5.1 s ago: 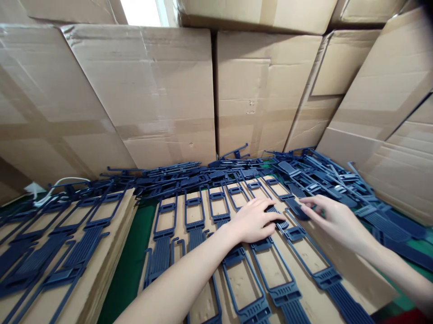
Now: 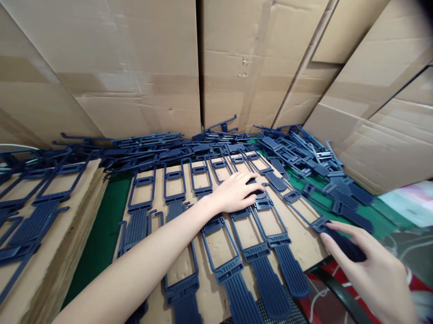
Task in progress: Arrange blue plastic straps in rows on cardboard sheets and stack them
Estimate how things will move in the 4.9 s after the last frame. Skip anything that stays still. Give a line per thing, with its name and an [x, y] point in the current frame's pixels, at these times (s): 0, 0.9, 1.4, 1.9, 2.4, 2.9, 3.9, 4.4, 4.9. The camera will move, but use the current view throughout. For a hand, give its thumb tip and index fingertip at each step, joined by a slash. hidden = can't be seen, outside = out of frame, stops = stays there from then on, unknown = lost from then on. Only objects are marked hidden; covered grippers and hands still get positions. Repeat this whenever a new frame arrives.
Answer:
blue plastic strap: [315, 221] [303, 216] [301, 215] [300, 213] [299, 210] stops
right hand: [326, 238]/[328, 229] [312, 234]/[313, 223] [311, 233]/[312, 224] [308, 229]/[310, 220] [307, 226]/[309, 219] [306, 225]/[307, 218] [303, 225]/[306, 221] [303, 225]/[305, 221] [305, 225]/[307, 217]

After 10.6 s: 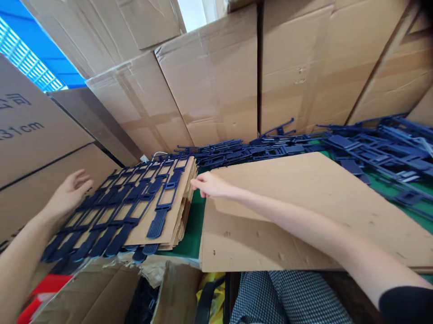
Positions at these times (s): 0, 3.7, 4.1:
left hand: [95, 178]/[90, 167] [269, 172]/[264, 177] [269, 172]/[264, 175]

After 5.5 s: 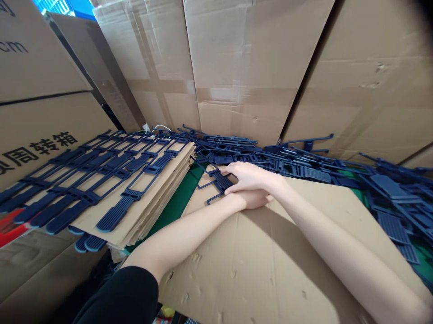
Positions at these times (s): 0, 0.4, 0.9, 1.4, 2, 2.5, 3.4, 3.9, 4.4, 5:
blue plastic strap: [231, 188] [237, 188] [237, 188] [237, 188] [243, 186] [247, 193] [250, 217] [241, 210] [235, 200] [234, 203]
blue plastic strap: hidden [224, 161] [250, 169] [243, 170] [265, 168] [273, 160] [274, 167] [283, 178] [286, 179] [278, 184]
left hand: [277, 188]/[272, 181] [276, 193]/[268, 192] [277, 194]/[269, 194] [286, 205]/[276, 200] [274, 201]/[273, 197] [274, 206]/[278, 203] [285, 245]/[287, 251] [260, 250]/[269, 256] [245, 227]/[256, 220] [239, 184]/[225, 180]
right hand: [226, 190]/[222, 176] [240, 172]/[232, 166] [282, 162]/[270, 158] [251, 176]/[241, 168] [252, 166]/[258, 170] [263, 155]/[269, 160] [268, 160]/[270, 163] [276, 171]/[269, 169] [278, 173]/[272, 170] [273, 177]/[268, 176]

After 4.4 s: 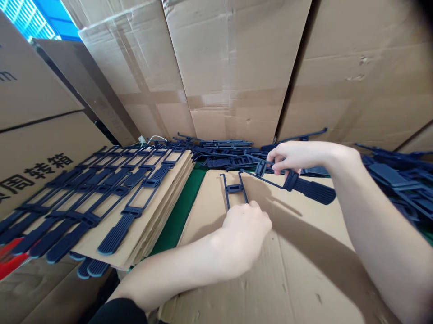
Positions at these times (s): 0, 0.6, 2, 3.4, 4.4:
blue plastic strap: [237, 206] [236, 209] [215, 194] stops
blue plastic strap: [286, 179] [279, 184] [282, 184] [272, 256] [240, 250]
left hand: [250, 234]/[260, 224] [239, 189]/[225, 185] [206, 180]/[209, 172] [208, 176]/[210, 169] [207, 175]/[210, 171]
right hand: [277, 173]/[271, 171] [273, 177]/[268, 177] [280, 179]/[277, 176] [267, 231]/[266, 227] [224, 229]/[229, 235]

